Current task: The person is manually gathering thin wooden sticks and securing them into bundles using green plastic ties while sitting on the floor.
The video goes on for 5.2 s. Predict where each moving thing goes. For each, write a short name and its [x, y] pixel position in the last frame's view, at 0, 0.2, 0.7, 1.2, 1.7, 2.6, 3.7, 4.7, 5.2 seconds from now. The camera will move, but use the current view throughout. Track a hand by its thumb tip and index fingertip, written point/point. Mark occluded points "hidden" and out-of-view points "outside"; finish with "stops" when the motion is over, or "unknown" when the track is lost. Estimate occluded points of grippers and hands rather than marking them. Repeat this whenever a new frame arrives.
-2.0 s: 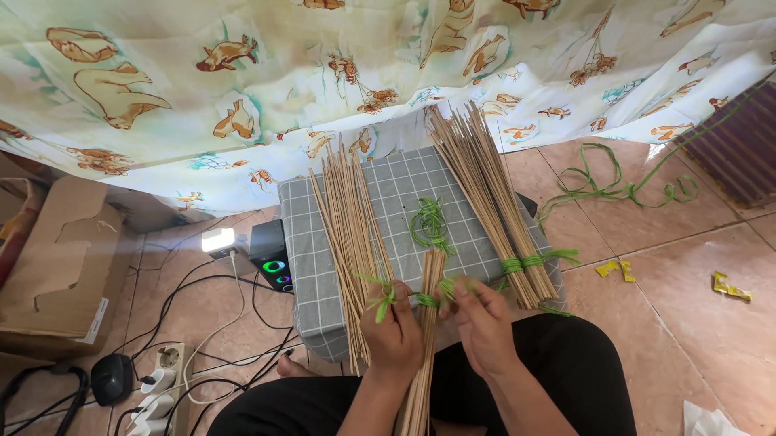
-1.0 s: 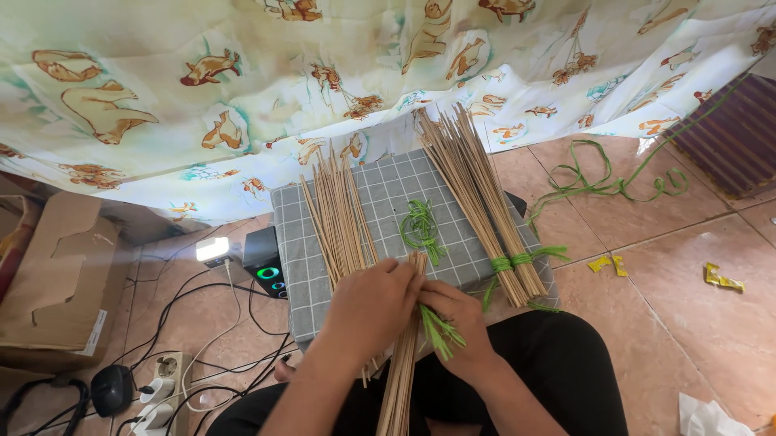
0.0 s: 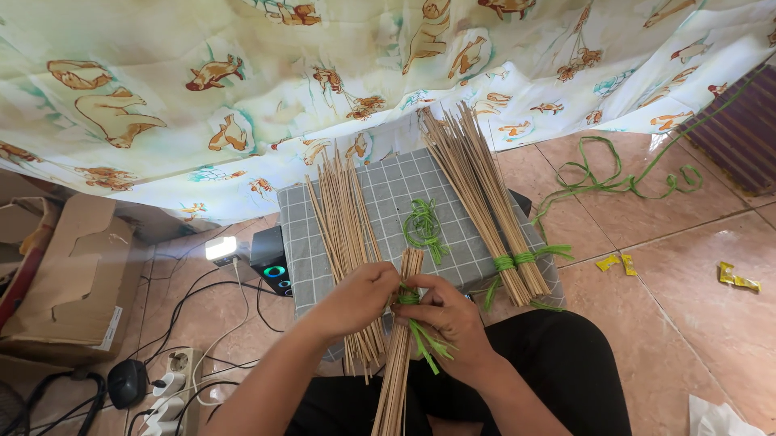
bundle of thin wooden sticks: [396, 369] [397, 369] [401, 368] [397, 379] [392, 389] [393, 372] [383, 365] [503, 192] [483, 200]
bundle of thin wooden sticks: [350, 242] [350, 242] [350, 242] [350, 242] [350, 242] [350, 242] [350, 242] [350, 242] [341, 257]
green plastic tie: [409, 300] [414, 308] [436, 317] [434, 290] [429, 287] [411, 296] [394, 299] [483, 268] [534, 250]
left hand: [391, 278]/[392, 301] [418, 279]/[403, 317] [408, 291]/[414, 312] [420, 304]/[414, 298] [408, 298]/[408, 286] [401, 302]/[410, 306] [376, 284]/[383, 293] [338, 295]/[329, 287] [350, 292]/[341, 297]
right hand: [407, 323]/[393, 313] [409, 325]/[395, 313] [415, 316]/[409, 302] [419, 290]/[416, 285] [416, 280]/[415, 281] [422, 310]/[414, 279] [428, 313]/[403, 295] [528, 262]/[542, 227] [448, 261]/[464, 234]

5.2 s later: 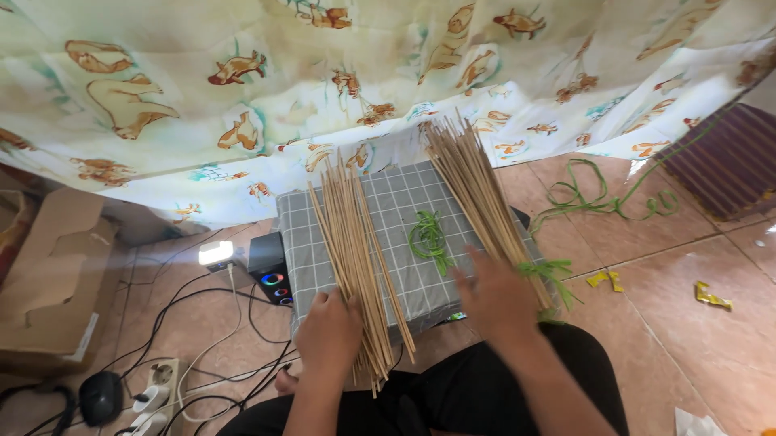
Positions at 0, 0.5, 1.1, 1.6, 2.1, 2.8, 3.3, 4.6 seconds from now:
bundle of thin wooden sticks: [354, 264] [370, 266] [334, 252] [345, 194] [325, 184] [327, 190] [386, 189] [231, 198]
green plastic tie: [428, 239] [428, 239] [428, 239] [428, 239] [428, 239] [426, 231] [426, 286] [416, 316]
left hand: [353, 300]/[342, 306] [366, 308]/[371, 303] [373, 272]/[378, 273] [387, 251]/[385, 257] [383, 252]/[387, 261] [396, 265]/[399, 267] [395, 274]/[396, 279] [325, 253]/[338, 251]
right hand: [456, 273]/[472, 247] [378, 322]/[382, 282] [383, 366]/[381, 320] [409, 324]/[410, 295] [399, 333]/[405, 298] [440, 232]/[440, 224] [453, 257]/[452, 243] unknown

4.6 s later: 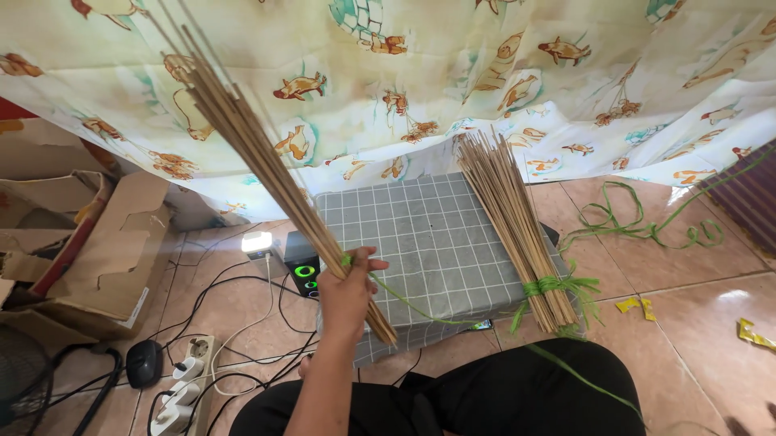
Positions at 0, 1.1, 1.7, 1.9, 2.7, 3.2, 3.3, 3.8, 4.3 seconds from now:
bundle of thin wooden sticks: [286, 194] [349, 190] [332, 198] [355, 201] [309, 309] [306, 355] [317, 362] [420, 319] [412, 360]
green plastic tie: [443, 320] [440, 287] [435, 303] [559, 349] [596, 355] [488, 272] [457, 276] [461, 266] [479, 283]
left hand: [361, 251]/[373, 251] [419, 260]/[423, 265] [410, 253]/[421, 266] [420, 259]/[427, 286] [427, 366]/[420, 355] [440, 352]/[415, 343] [443, 364]/[422, 355] [453, 332]/[453, 332] [485, 346]/[468, 350]

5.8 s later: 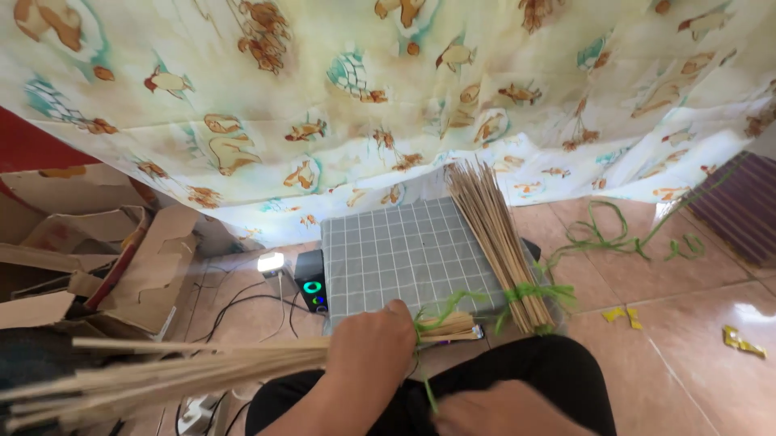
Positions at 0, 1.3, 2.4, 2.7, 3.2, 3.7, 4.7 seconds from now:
bundle of thin wooden sticks: [267, 361] [282, 359] [258, 396] [290, 411] [364, 415] [403, 395] [411, 349]
green plastic tie: [424, 327] [399, 298] [435, 378] [431, 369] [440, 386] [416, 343] [420, 281]
left hand: [394, 325]/[388, 326] [385, 327]/[377, 323] [406, 372]/[397, 377] [401, 368]/[395, 362] [464, 411]/[441, 390] [427, 340]/[441, 333] [407, 269]/[418, 263]
right hand: [452, 426]/[452, 415] [452, 376]/[441, 373] [477, 413]/[470, 412] [435, 404]/[426, 385] [454, 363]/[449, 369] [456, 358]/[460, 370] [424, 294]/[416, 298]

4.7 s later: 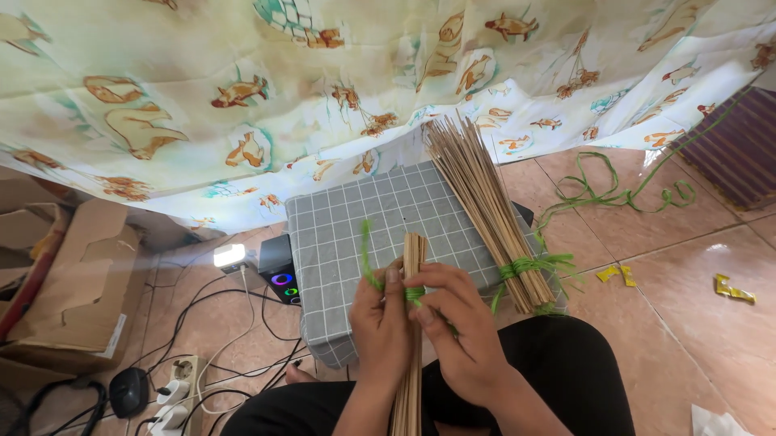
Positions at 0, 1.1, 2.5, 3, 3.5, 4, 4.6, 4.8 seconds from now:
bundle of thin wooden sticks: [409, 381] [404, 384] [412, 379] [415, 376] [401, 372] [399, 372] [405, 388] [445, 370]
green plastic tie: [412, 293] [414, 306] [426, 288] [425, 306] [404, 304] [405, 308] [414, 306] [520, 246]
left hand: [396, 277]/[408, 265] [403, 305]/[406, 268] [423, 301]/[419, 291] [422, 319]/[431, 316] [404, 314]/[413, 312] [389, 300]/[392, 286] [380, 298]/[381, 270] [333, 290]/[321, 257]
right hand: [420, 315]/[410, 319] [433, 318]/[405, 299] [428, 282]/[426, 281] [434, 287]/[446, 248] [417, 325]/[414, 307] [434, 319]/[449, 337] [426, 324]/[412, 314] [525, 280]/[516, 255]

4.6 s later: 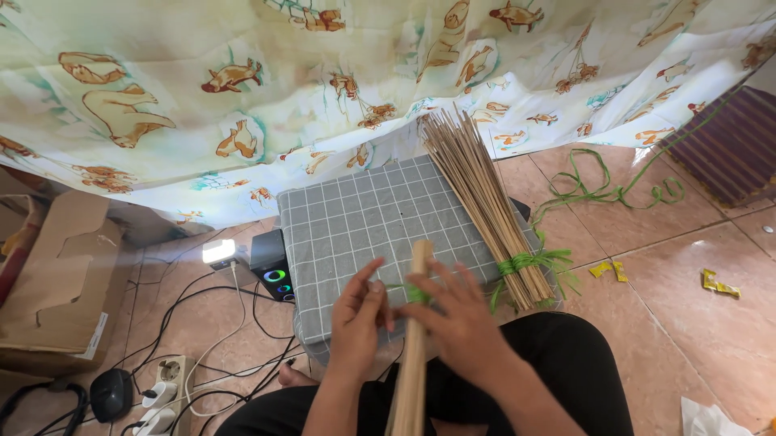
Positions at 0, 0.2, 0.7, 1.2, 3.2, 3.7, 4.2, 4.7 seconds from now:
bundle of thin wooden sticks: [491, 206] [491, 206] [491, 206] [491, 206] [491, 206] [491, 206] [491, 206] [499, 185]
bundle of thin wooden sticks: [411, 375] [447, 359] [457, 257] [442, 204] [442, 196] stops
green plastic tie: [417, 293] [524, 232] [538, 342] [468, 253] [459, 239] stops
left hand: [378, 287]/[378, 258] [330, 278]/[316, 244] [356, 279]/[353, 270] [401, 335]/[400, 324] unknown
right hand: [425, 313]/[411, 302] [524, 268]/[516, 242] [532, 341]/[532, 296] [464, 270]/[459, 247] [436, 341]/[434, 333] [438, 305]/[439, 300] [490, 278]/[490, 271] [511, 225]/[519, 207]

